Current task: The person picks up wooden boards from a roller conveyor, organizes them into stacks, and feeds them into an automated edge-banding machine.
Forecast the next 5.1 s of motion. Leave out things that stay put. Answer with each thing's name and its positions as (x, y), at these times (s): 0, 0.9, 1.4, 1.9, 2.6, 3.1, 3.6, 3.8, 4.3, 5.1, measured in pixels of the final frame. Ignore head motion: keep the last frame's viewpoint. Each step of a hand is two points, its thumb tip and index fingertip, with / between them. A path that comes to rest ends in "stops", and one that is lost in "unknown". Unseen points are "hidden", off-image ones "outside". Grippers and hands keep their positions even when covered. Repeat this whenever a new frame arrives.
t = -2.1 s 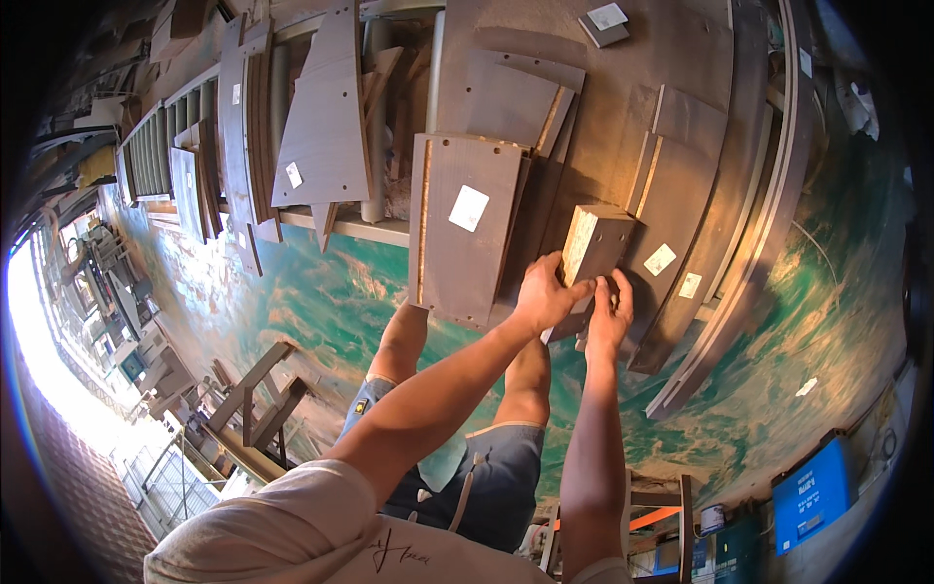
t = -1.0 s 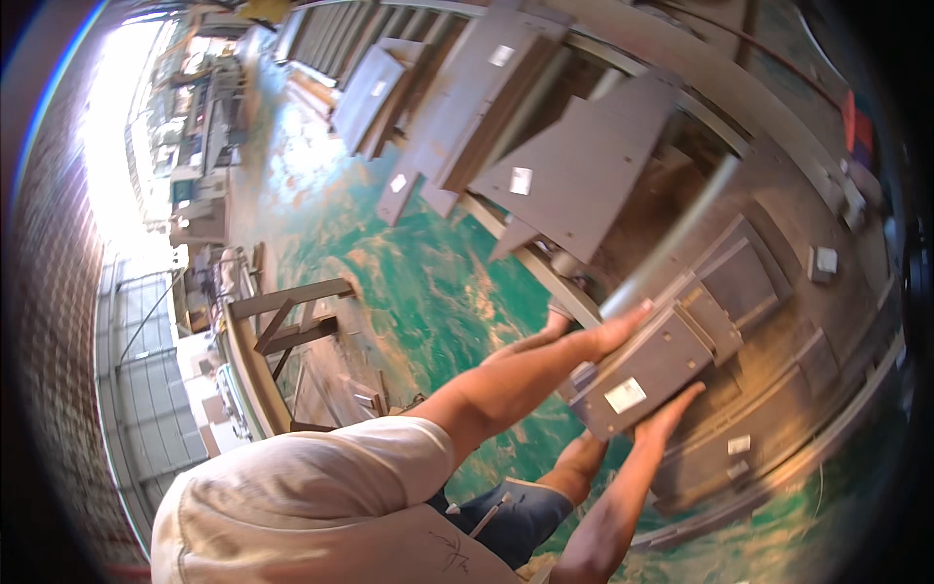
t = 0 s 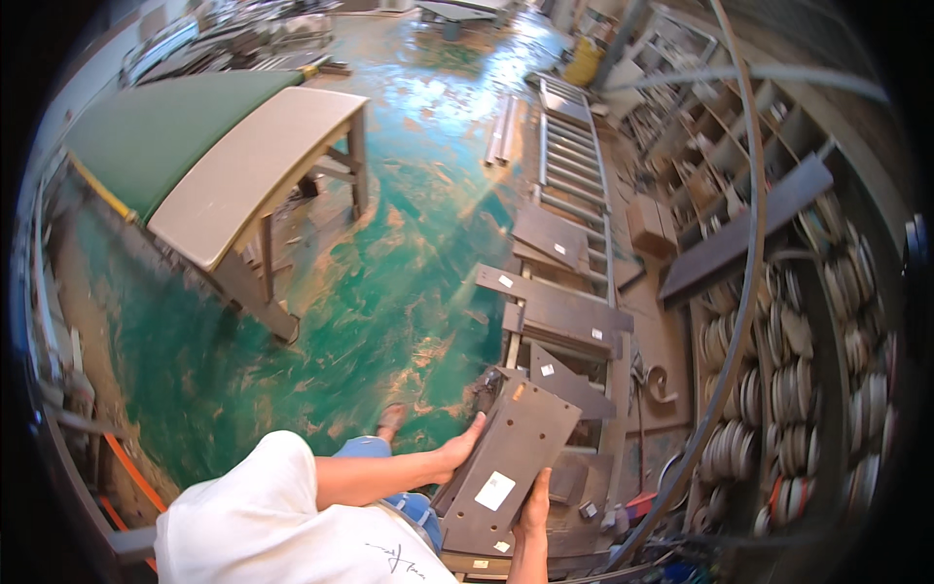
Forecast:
stack of brown wooden boards: (508, 460) (93, 455) hidden hidden hidden hidden hidden hidden hidden hidden
small brown drilled board: (509, 464) (90, 453) hidden hidden hidden (42, 372) (41, 365) (39, 355) (39, 339) hidden
left hand: (480, 415)/(501, 438) (77, 480)/(89, 465) unknown
right hand: (547, 472)/(527, 456) (81, 435)/(90, 448) unknown

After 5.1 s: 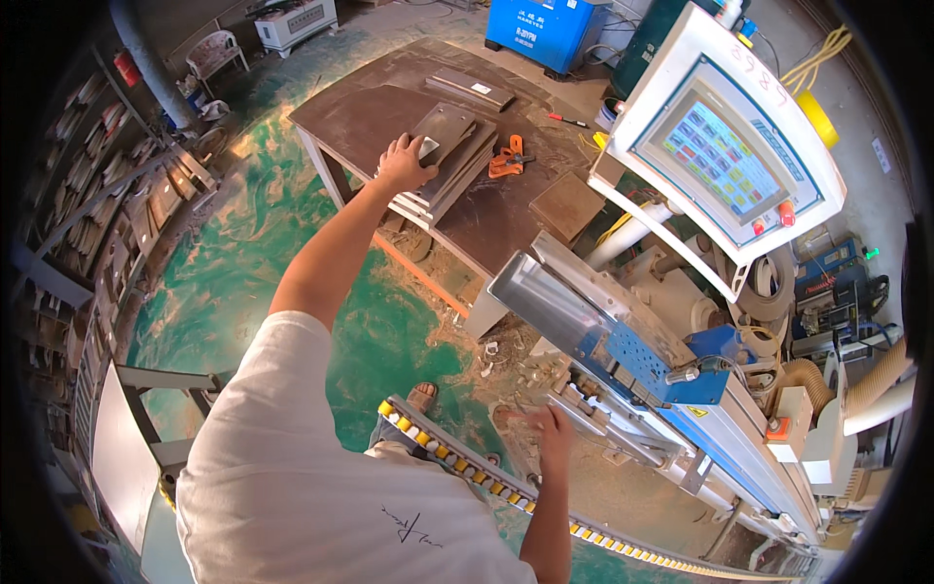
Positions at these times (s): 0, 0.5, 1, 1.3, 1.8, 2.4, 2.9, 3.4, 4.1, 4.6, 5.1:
small brown drilled board: (435, 139) (527, 308) (597, 357) (623, 382) (683, 433) (714, 475) (714, 475) (714, 475) (714, 475) (714, 475) hidden
small brown drilled board: hidden (436, 144) (436, 144) (436, 144) (436, 144) (436, 144) (441, 146) (524, 303) (595, 365) (636, 397) (675, 445)
left hand: (435, 171)/(424, 135) (508, 344)/(495, 318) (572, 355)/(562, 364) (580, 366)/(568, 376) (622, 401)/(609, 406) (652, 418)/(635, 419) (445, 176)/(434, 145) (491, 334)/(490, 303) (575, 354)/(556, 366) (594, 371)/(576, 382) (630, 407)/(615, 412)
right hand: (547, 412)/(543, 409) (539, 337)/(530, 340) (603, 377)/(584, 384) (610, 385)/(590, 395) (648, 416)/(628, 425) (682, 463)/(681, 458) (551, 433)/(553, 426) (513, 330)/(513, 330) (599, 379)/(585, 384) (618, 394)/(596, 407) (654, 429)/(635, 436)

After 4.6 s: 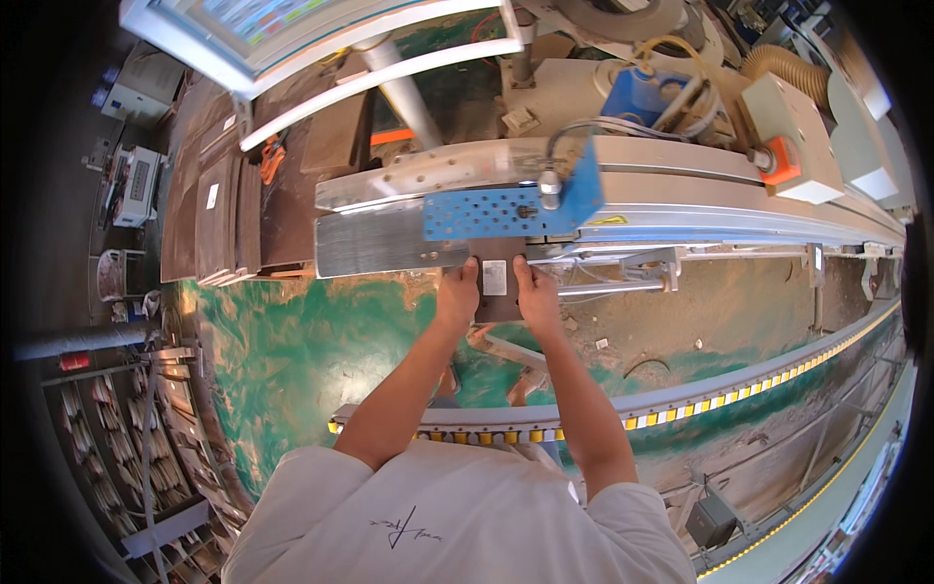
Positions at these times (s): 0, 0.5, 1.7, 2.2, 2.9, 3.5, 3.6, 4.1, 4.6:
small brown drilled board: (496, 269) (618, 279) (636, 341) (636, 341) (636, 341) hidden hidden hidden hidden
wide grooved brown board: (217, 216) (217, 216) (205, 242) (292, 313) (427, 278) (570, 286) (594, 294) (645, 331) (645, 331)
left hand: (471, 256)/(475, 274) (559, 252)/(555, 264) (248, 257)/(217, 240) (299, 312)/(309, 304) (428, 258)/(434, 268) (508, 251)/(507, 262) (526, 250)/(525, 263) (572, 238)/(566, 257) (250, 234)/(213, 218)
right hand: (519, 258)/(517, 283) (607, 256)/(598, 274) (358, 315)/(365, 312) (383, 284)/(395, 286) (495, 259)/(504, 271) (586, 255)/(579, 274) (602, 255)/(593, 274) (674, 268)/(673, 264) (482, 360)/(481, 357)

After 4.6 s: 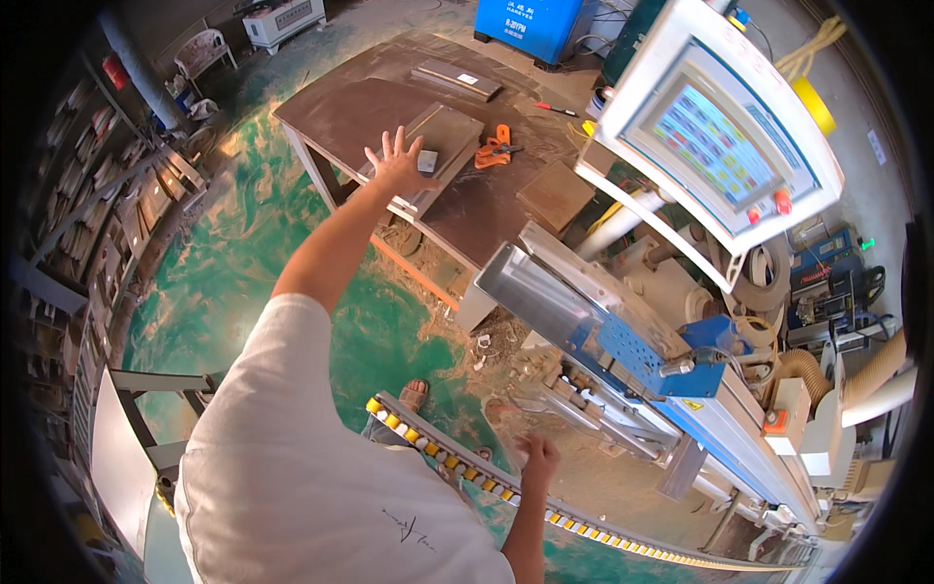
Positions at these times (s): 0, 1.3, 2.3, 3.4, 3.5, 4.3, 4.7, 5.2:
wide grooved brown board: (430, 153) (560, 367) (596, 418) (731, 500) stops
narrow grooved brown board: hidden (416, 152) (416, 152) (414, 147) (415, 151) (549, 364) (567, 362) (638, 418)
left hand: (438, 188)/(418, 139) (548, 345)/(544, 355) (608, 390)/(598, 392) (417, 190)/(413, 157) (415, 192)/(412, 159) (539, 350)/(533, 356) (548, 342)/(532, 351) (603, 379)/(589, 386)
right hand: (531, 433)/(527, 430) (582, 391)/(572, 400) (644, 429)/(627, 434) (492, 393)/(489, 389) (484, 384)/(482, 381) (572, 372)/(559, 383) (579, 369)/(567, 375) (633, 403)/(615, 410)

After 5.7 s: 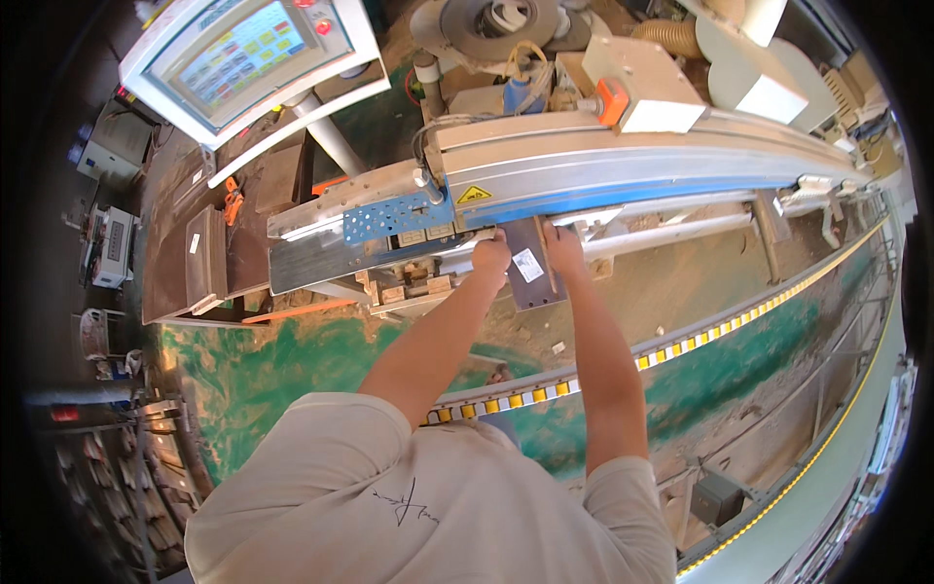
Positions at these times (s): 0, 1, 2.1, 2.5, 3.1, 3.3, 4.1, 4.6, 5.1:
narrow grooved brown board: (531, 260) (690, 210) (690, 210) (690, 210) hidden hidden hidden hidden hidden
wide grooved brown board: (200, 255) (187, 286) (369, 282) (402, 281) (491, 273) (528, 259) (705, 219) stops
wide grooved brown board: hidden hidden (204, 265) (204, 265) (204, 265) (204, 265) (195, 278) (252, 320) (390, 279)
left hand: (501, 231)/(504, 248) (230, 307)/(202, 290) (349, 279)/(356, 287) (376, 271)/(379, 281) (456, 251)/(460, 267) (487, 235)/(486, 251) (231, 289)/(205, 273) (233, 342)/(235, 338) (350, 283)/(360, 290)
right hand: (545, 224)/(550, 233) (280, 345)/(292, 345) (396, 267)/(409, 278) (433, 262)/(441, 286) (517, 241)/(520, 259) (558, 232)/(570, 235) (319, 357)/(323, 350) (284, 309)/(300, 315) (403, 273)/(423, 288)

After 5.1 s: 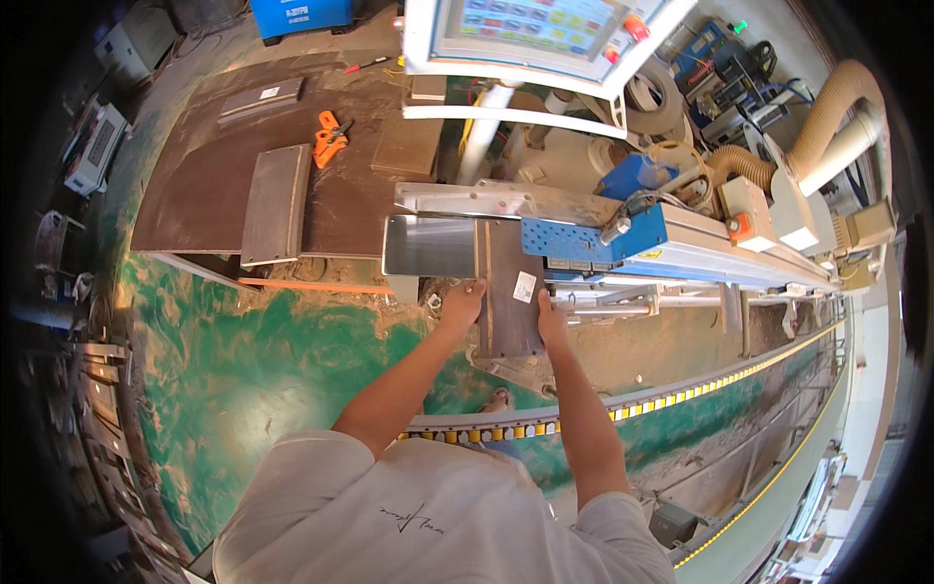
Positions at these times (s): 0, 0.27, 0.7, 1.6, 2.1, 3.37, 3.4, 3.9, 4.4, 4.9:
wide grooved brown board: (509, 288) (513, 289) (559, 305) (748, 311) (748, 311) (748, 311) (748, 311) (748, 311) hidden hidden
wide grooved brown board: (274, 203) (274, 203) (274, 203) (274, 203) (285, 204) (511, 290) (510, 289) (555, 302) (609, 314) (649, 305)
left hand: (482, 281)/(480, 290) (486, 278)/(481, 288) (534, 279)/(525, 289) (553, 302)/(552, 318) (284, 239)/(296, 253) (483, 275)/(486, 284) (483, 275)/(486, 286) (527, 281)/(508, 290) (580, 285)/(570, 295) (552, 307)/(547, 319)
right hand: (542, 289)/(539, 305) (544, 288)/(535, 297) (592, 290)/(580, 308) (666, 355)/(655, 360) (499, 360)/(494, 353) (543, 299)/(537, 311) (545, 298)/(536, 310) (581, 294)/(570, 311) (629, 296)/(617, 313) (655, 342)/(642, 349)

